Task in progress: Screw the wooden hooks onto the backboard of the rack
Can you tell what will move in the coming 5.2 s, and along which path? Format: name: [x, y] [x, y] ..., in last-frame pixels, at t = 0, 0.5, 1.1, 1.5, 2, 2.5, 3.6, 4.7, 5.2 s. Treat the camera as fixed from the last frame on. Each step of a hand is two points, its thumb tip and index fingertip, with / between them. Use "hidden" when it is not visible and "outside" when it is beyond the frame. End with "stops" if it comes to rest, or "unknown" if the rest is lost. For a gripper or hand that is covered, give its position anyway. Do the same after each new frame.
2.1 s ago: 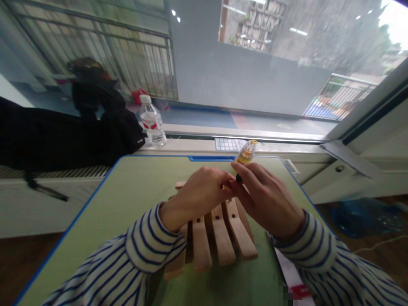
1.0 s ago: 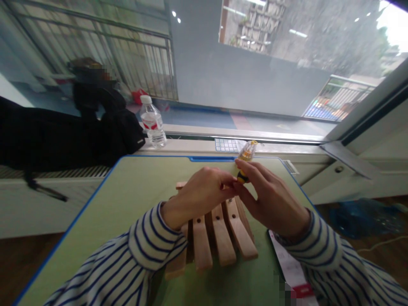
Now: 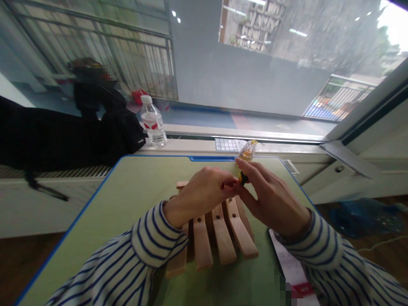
right hand: [241, 187]/[236, 164] [239, 184]/[235, 169] [241, 187]/[233, 166] [239, 184]/[233, 168] [240, 187]/[234, 167] [240, 185]/[235, 170] [238, 187]/[233, 170] [240, 190]/[236, 174] [244, 192]/[234, 169]

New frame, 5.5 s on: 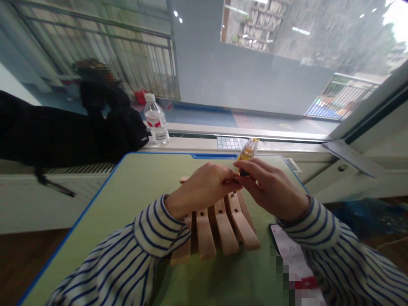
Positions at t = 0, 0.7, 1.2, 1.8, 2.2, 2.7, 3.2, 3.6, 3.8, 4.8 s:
right hand: [242, 180]/[233, 167] [242, 183]/[236, 161] [241, 177]/[236, 164] [244, 178]/[235, 163] [242, 177]/[237, 164] [243, 179]/[237, 158] [241, 178]/[236, 168] [240, 180]/[233, 163] [242, 178]/[235, 164] [243, 180]/[235, 167]

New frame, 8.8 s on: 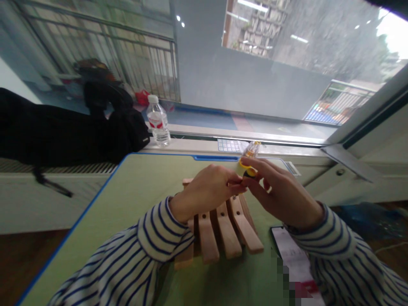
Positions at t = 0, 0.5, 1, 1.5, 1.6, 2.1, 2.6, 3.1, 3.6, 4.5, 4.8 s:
right hand: [247, 183]/[239, 164] [243, 184]/[240, 172] [246, 185]/[241, 166] [245, 182]/[241, 171] [245, 184]/[242, 172] [248, 186]/[242, 172] [248, 184]/[243, 173] [247, 187]/[242, 175] [246, 186]/[244, 174] stops

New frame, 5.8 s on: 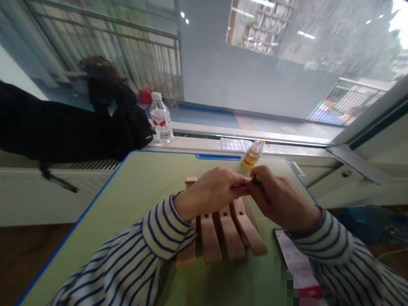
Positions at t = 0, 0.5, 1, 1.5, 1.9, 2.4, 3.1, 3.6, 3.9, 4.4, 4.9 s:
right hand: [250, 186]/[252, 182] [249, 184]/[255, 181] [249, 182]/[247, 174] [251, 185]/[252, 178] [254, 187]/[255, 177] [255, 184]/[254, 178] [253, 183]/[258, 183] [251, 182]/[251, 176] [250, 183]/[254, 177] [252, 187]/[252, 174] [254, 184]/[257, 181]

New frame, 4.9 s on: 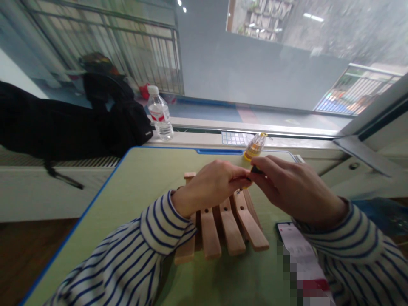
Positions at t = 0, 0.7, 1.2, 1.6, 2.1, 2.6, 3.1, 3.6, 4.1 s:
right hand: [253, 178]/[257, 175] [251, 182]/[252, 171] [246, 175]/[247, 166] [246, 178]/[252, 174] [249, 176]/[249, 168] [249, 173]/[255, 171] [254, 175]/[248, 168] [252, 172]/[253, 167] [255, 178]/[249, 167]

